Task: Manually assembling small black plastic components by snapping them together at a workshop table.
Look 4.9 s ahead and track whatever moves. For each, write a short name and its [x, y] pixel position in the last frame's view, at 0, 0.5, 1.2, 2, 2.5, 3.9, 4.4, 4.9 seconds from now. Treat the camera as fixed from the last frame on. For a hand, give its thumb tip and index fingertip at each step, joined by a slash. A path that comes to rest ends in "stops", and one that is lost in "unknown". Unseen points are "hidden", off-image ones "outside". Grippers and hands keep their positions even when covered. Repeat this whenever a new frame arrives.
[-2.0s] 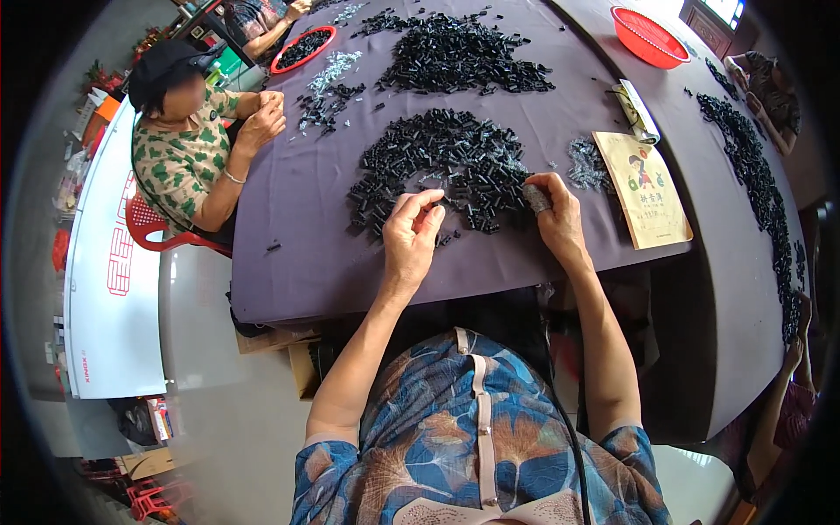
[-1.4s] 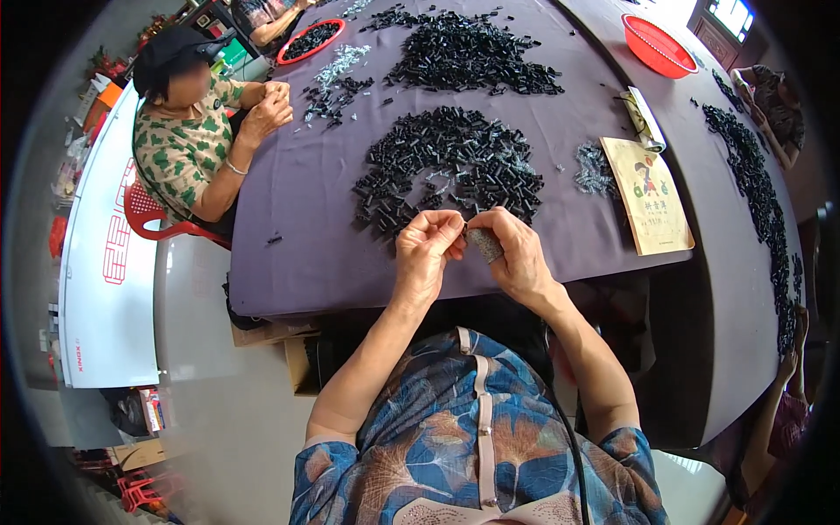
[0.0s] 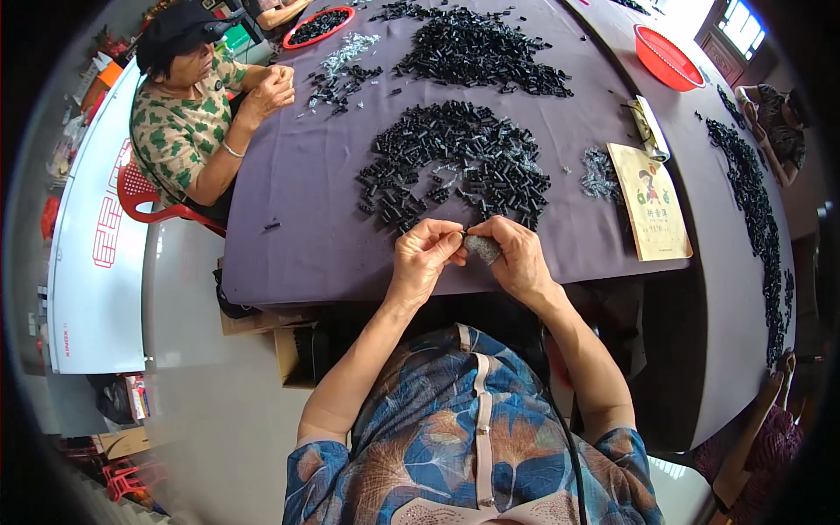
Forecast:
left hand: [453, 234]/[457, 229] [451, 235]/[457, 227] [432, 230]/[437, 226] [451, 226]/[456, 227] [476, 223]/[480, 226] [472, 229]/[473, 219] [469, 224]/[471, 227] [472, 218]/[477, 217]
right hand: [481, 246]/[476, 232] [476, 243]/[478, 232] [514, 224]/[505, 209] [492, 236]/[482, 217] [516, 216]/[513, 201] [495, 240]/[487, 224] [488, 244]/[484, 229] [485, 238]/[488, 223]

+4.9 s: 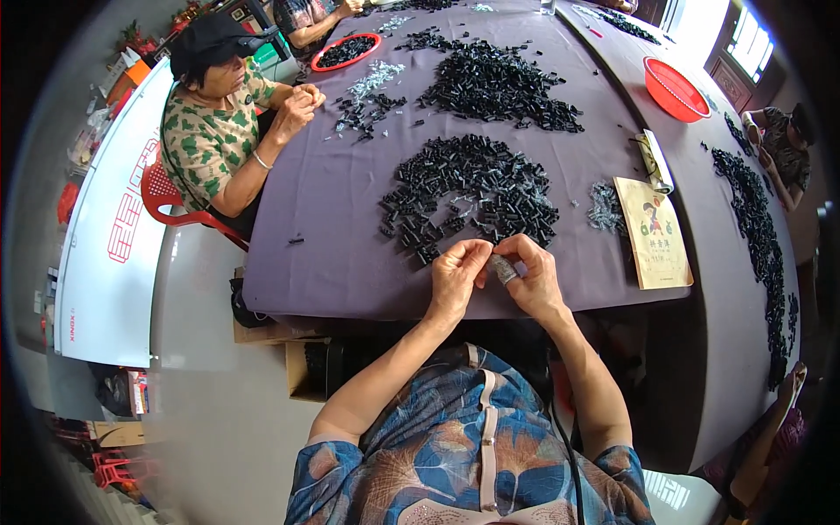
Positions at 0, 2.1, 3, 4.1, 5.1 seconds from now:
left hand: [485, 246]/[490, 245] [482, 246]/[482, 242] [480, 254]/[480, 245] stops

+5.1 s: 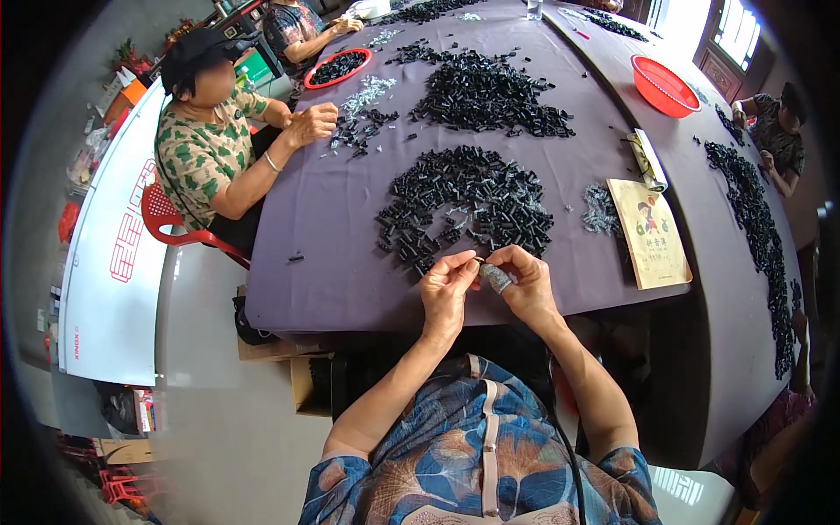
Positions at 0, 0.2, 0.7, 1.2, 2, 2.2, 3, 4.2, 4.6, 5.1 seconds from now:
small black plastic piece: [479, 259] [481, 261] [474, 253] [475, 255] [476, 260] [475, 257] [477, 258] [474, 265] [483, 279] [480, 278]
right hand: [487, 274]/[490, 265] [487, 276]/[491, 267] [486, 274]/[489, 260] [486, 273]/[489, 262] [482, 277]/[488, 270] [482, 275]/[487, 270] [483, 276]/[489, 269] [477, 282]/[488, 266] [475, 300]/[475, 267] [473, 295]/[474, 269]

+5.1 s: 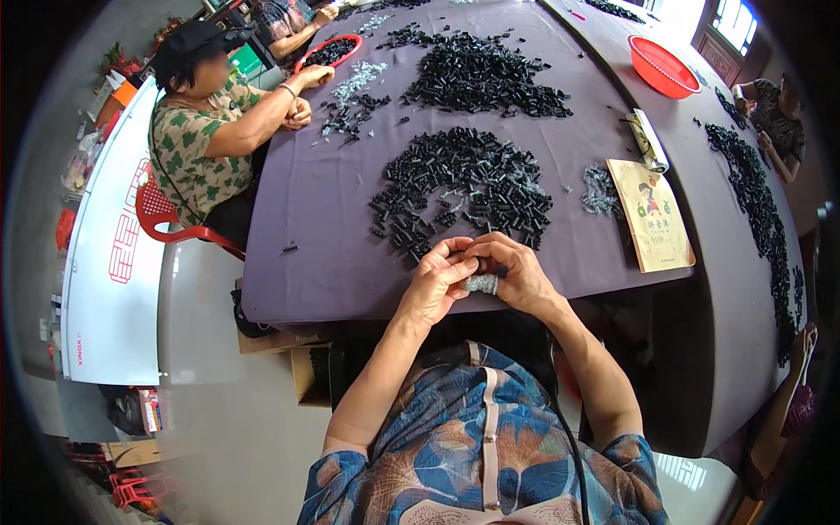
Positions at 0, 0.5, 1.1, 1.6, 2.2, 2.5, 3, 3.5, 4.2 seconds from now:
small black plastic piece: [478, 262] [479, 263] [477, 263] [476, 263] [476, 264] [474, 259] [471, 257] [474, 260] [409, 253]
left hand: [472, 258]/[468, 240] [470, 259]/[468, 241] [470, 257]/[469, 241] [467, 258]/[467, 241] [463, 263]/[466, 243] [461, 257]/[461, 238] [461, 257]/[463, 240] [464, 256]/[462, 236] [397, 248]/[402, 243]
right hand: [470, 280]/[471, 253] [466, 281]/[471, 254] [465, 281]/[469, 254] [464, 278]/[468, 257] [466, 277]/[468, 261] [463, 274]/[463, 251] [466, 278]/[459, 246] [466, 278]/[462, 250] [514, 229]/[509, 217]

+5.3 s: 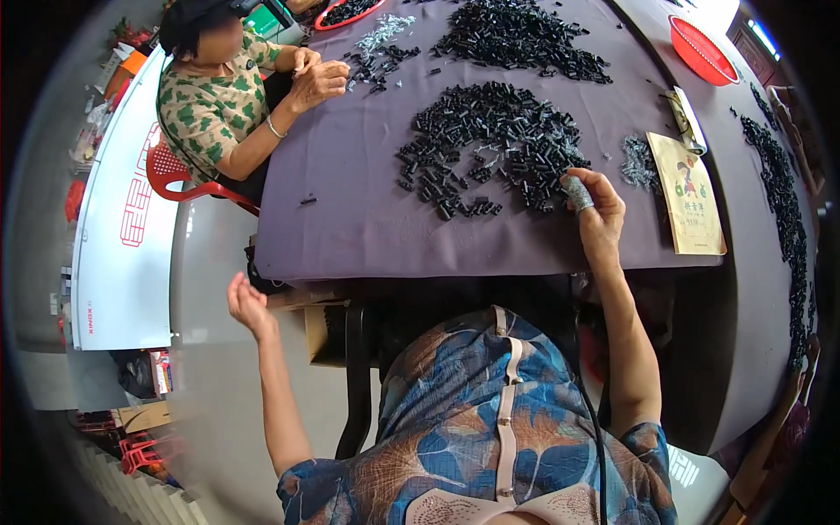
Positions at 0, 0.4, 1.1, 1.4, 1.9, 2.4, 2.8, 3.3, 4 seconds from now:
left hand: [246, 280]/[245, 270] [345, 322]/[348, 322] [347, 324]/[343, 326] [343, 325]/[340, 328] [344, 322]/[343, 323] [310, 314]/[315, 315] [344, 273]/[353, 268] [479, 206]/[480, 202] [483, 210]/[491, 203]
right hand: [572, 187]/[567, 170] [579, 191]/[575, 175] [573, 189]/[571, 172] [568, 189]/[565, 171] [567, 188]/[566, 172] [586, 182]/[584, 166] [595, 179]/[593, 163] [583, 213]/[572, 198] [568, 217]/[556, 207]

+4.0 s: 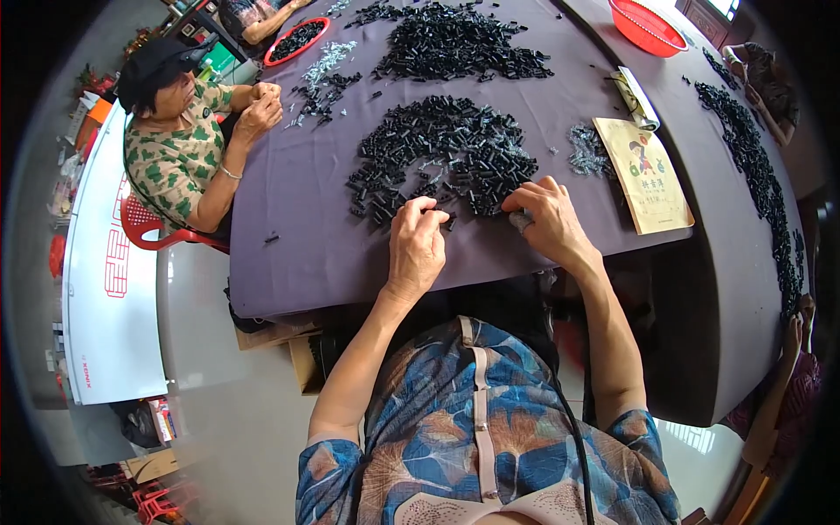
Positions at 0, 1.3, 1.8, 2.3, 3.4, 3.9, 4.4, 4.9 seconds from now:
small black plastic piece: [448, 222] [454, 218] [450, 217] [464, 217] stops
left hand: [437, 224]/[443, 217] [436, 225]/[444, 217] [437, 226]/[444, 215] [464, 229]/[465, 210] [458, 225]/[454, 215] [460, 226]/[458, 216] stops
right hand: [522, 217]/[508, 209] [473, 229]/[465, 209] [474, 234]/[459, 216] [477, 219]/[474, 209] [528, 210]/[514, 199] [517, 214]/[505, 208] [511, 216]/[501, 209] [504, 213]/[496, 205]

